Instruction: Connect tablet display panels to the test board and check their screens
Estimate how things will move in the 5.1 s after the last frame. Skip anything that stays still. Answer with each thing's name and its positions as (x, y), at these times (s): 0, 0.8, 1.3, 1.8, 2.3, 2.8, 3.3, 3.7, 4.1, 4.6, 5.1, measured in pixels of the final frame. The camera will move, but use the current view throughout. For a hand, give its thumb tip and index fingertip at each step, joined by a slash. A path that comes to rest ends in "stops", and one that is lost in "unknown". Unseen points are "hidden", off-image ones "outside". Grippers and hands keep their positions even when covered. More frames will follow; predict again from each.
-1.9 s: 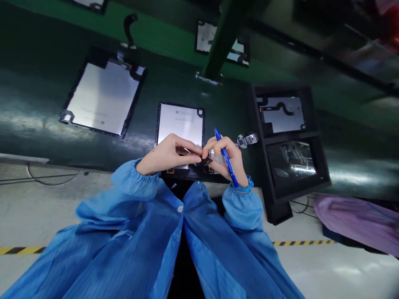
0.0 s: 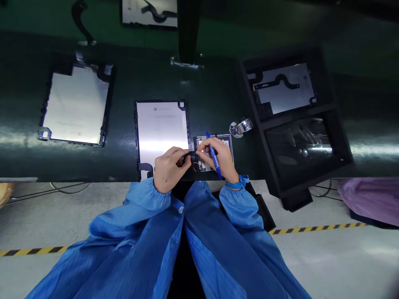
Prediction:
blue pen: (214, 155) (221, 151) (220, 152) (215, 154) (219, 152) (219, 152) (219, 152) (210, 153) (204, 162) (248, 150) (232, 159)
tablet display panel: (162, 140) (163, 140) (162, 140) (162, 140) (162, 140) (162, 140) (162, 140) (163, 140) (163, 141) (214, 131) (160, 142)
left hand: (188, 155)/(191, 152) (189, 154)/(192, 152) (189, 154)/(192, 151) (190, 155)/(193, 151) (188, 156)/(191, 153) (189, 156)/(192, 153) (189, 156)/(192, 153) (190, 154)/(194, 152) (137, 162)/(127, 141) (159, 134)/(189, 150) (124, 130)/(144, 135)
right hand: (197, 151)/(200, 152) (205, 142)/(211, 143) (202, 145)/(207, 144) (199, 148)/(204, 148) (202, 144)/(206, 143) (202, 144)/(206, 143) (202, 144)/(206, 144) (197, 150)/(199, 145) (189, 168)/(190, 139) (225, 144)/(235, 108) (212, 141)/(214, 120)

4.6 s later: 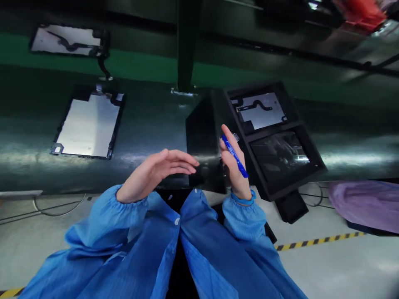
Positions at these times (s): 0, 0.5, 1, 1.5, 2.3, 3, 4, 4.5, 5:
blue pen: (234, 156) (223, 165) (220, 163) (205, 172) (222, 164) (231, 164) (240, 182) (247, 198) (228, 147)
tablet display panel: (207, 143) (162, 154) (152, 154) (166, 155) (171, 158) (176, 160) (181, 166) (178, 163) (174, 173)
left hand: (166, 146)/(188, 157) (132, 144)/(147, 148) (128, 149)/(134, 148) (136, 151)/(154, 145) (139, 154)/(156, 150) (141, 157)/(157, 154) (143, 165)/(162, 167) (147, 161)/(164, 166) unknown
right hand: (216, 152)/(222, 126) (206, 151)/(207, 135) (214, 155)/(211, 158) (188, 169)/(206, 136) (201, 161)/(220, 134) (211, 151)/(229, 126) unknown

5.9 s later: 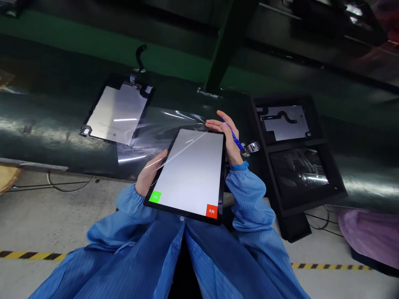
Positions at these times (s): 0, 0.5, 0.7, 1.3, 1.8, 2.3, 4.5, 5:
blue pen: (236, 140) (235, 140) (235, 138) (250, 139) (202, 180) (239, 170) (252, 167) (303, 220)
tablet display panel: (190, 172) (192, 171) (196, 171) (188, 167) (185, 164) (177, 153) hidden hidden
left hand: (167, 154)/(177, 149) (170, 152)/(183, 150) (172, 151)/(185, 149) (167, 152)/(180, 150) (166, 150)/(182, 149) (152, 146)/(164, 142) unknown
right hand: (225, 121)/(217, 112) (222, 121)/(214, 114) (225, 120)/(216, 113) (244, 121)/(236, 116) (188, 171)/(184, 168) (232, 161)/(228, 159) (249, 157)/(256, 144) (305, 206)/(311, 201)

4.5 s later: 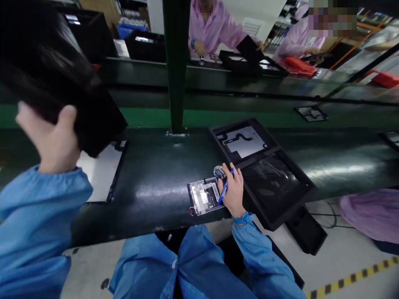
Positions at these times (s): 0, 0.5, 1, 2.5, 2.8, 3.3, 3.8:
blue pen: (225, 188) (284, 226) (287, 223) (215, 215) (222, 221) (182, 200) (187, 201)
tablet display panel: (274, 180) (274, 180) (274, 180) (156, 182) (157, 184) (160, 180) (160, 178)
right hand: (221, 179)/(222, 166) (280, 212)/(283, 205) (280, 210)/(302, 210) (205, 209)/(209, 194) (211, 202)/(209, 191) (156, 198)/(167, 204) (161, 195)/(171, 202)

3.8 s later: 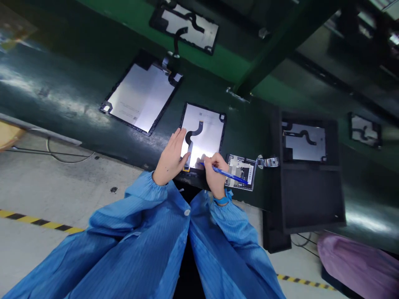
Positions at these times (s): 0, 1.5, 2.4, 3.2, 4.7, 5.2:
blue pen: (229, 176) (249, 207) (246, 198) (242, 182) stops
tablet display panel: (201, 140) (208, 157) (208, 156) (201, 153) stops
left hand: (191, 153)/(189, 130) (217, 192)/(225, 191) (227, 182)/(235, 178) (219, 170)/(223, 169) stops
right hand: (204, 157)/(211, 168) (230, 189)/(240, 192) (231, 181)/(238, 187) (238, 166)/(242, 171) (236, 167)/(241, 172) (234, 168)/(238, 171)

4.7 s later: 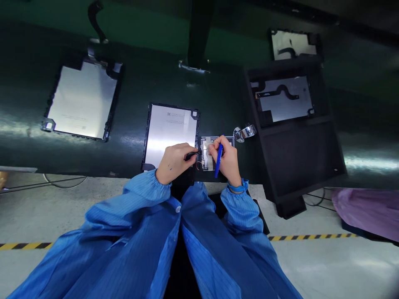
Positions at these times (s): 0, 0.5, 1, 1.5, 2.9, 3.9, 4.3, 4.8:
blue pen: (219, 160) (218, 160) (217, 159) (211, 166) (233, 157) (207, 171) (217, 175) (215, 175)
tablet display panel: (171, 141) (171, 142) (172, 142) (170, 144) (162, 141) (175, 148) stops
left hand: (194, 153)/(199, 152) (195, 153)/(200, 152) (195, 153)/(200, 152) (158, 160)/(150, 133) (128, 129)/(138, 128) (138, 135)/(163, 132) (137, 136)/(159, 133) (136, 138)/(155, 137)
right hand: (209, 146)/(215, 150) (207, 148)/(212, 150) (203, 151)/(212, 150) (193, 174)/(199, 142) (228, 146)/(222, 147) (189, 162)/(225, 129) (201, 160)/(224, 130) (198, 165)/(226, 132)

